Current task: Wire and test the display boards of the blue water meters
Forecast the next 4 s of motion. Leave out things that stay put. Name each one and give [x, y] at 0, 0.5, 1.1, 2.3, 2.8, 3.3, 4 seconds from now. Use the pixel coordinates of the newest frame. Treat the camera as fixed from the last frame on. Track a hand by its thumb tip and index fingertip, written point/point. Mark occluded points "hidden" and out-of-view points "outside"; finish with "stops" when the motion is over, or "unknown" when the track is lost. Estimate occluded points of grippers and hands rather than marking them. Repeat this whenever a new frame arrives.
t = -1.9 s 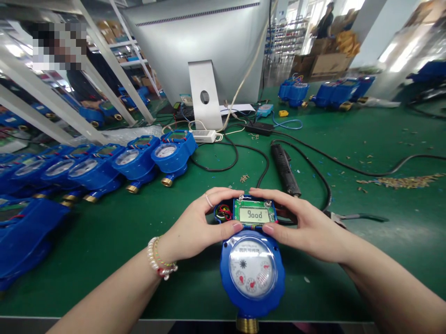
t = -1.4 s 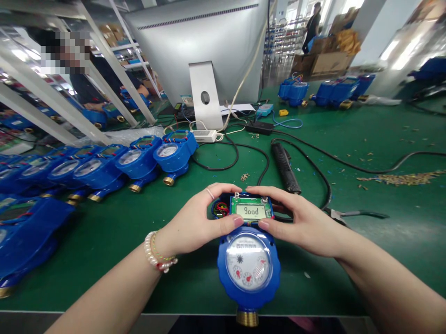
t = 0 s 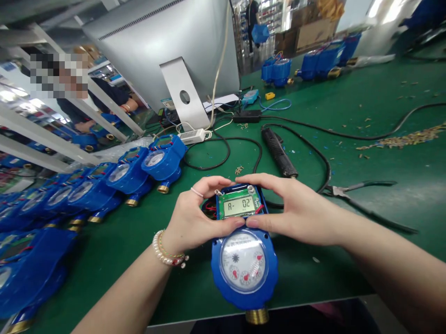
left hand: [243, 223]/[232, 184] [237, 224]/[235, 185] [236, 224]/[233, 185] [236, 222]/[233, 180] [234, 228]/[228, 179] [223, 231]/[223, 184] [205, 205]/[209, 209]
right hand: [247, 222]/[238, 181] [251, 225]/[243, 176] [247, 220]/[235, 181] [251, 213]/[239, 180] [236, 219]/[228, 180] [239, 216]/[231, 183] [242, 217]/[233, 184]

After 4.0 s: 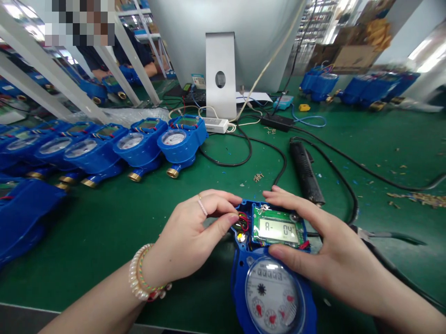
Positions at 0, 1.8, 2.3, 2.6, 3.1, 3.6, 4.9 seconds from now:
blue water meter with open display board: [270, 271] [277, 252] [277, 255] [281, 254] [281, 252] [283, 258] [277, 260]
right hand: [273, 241]/[270, 200] [272, 252]/[276, 205] [268, 257]/[271, 200] [287, 272]/[293, 198] [305, 270]/[312, 240] [312, 248]/[311, 250] [303, 263]/[304, 238]

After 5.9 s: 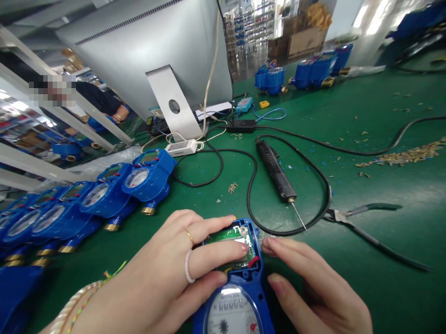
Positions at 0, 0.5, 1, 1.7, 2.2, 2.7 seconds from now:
blue water meter with open display board: [231, 283] [230, 278] [232, 283] [231, 293] [225, 271] [216, 248]
left hand: [211, 261]/[245, 249] [212, 263]/[251, 264] [208, 262]/[252, 259] [227, 286]/[217, 212] [217, 301]/[216, 225] [212, 282]/[222, 227]
right hand: [276, 275]/[267, 249] [272, 286]/[256, 264] [265, 297]/[259, 253] [243, 258]/[238, 218] [246, 261]/[240, 220] [263, 170]/[267, 149]

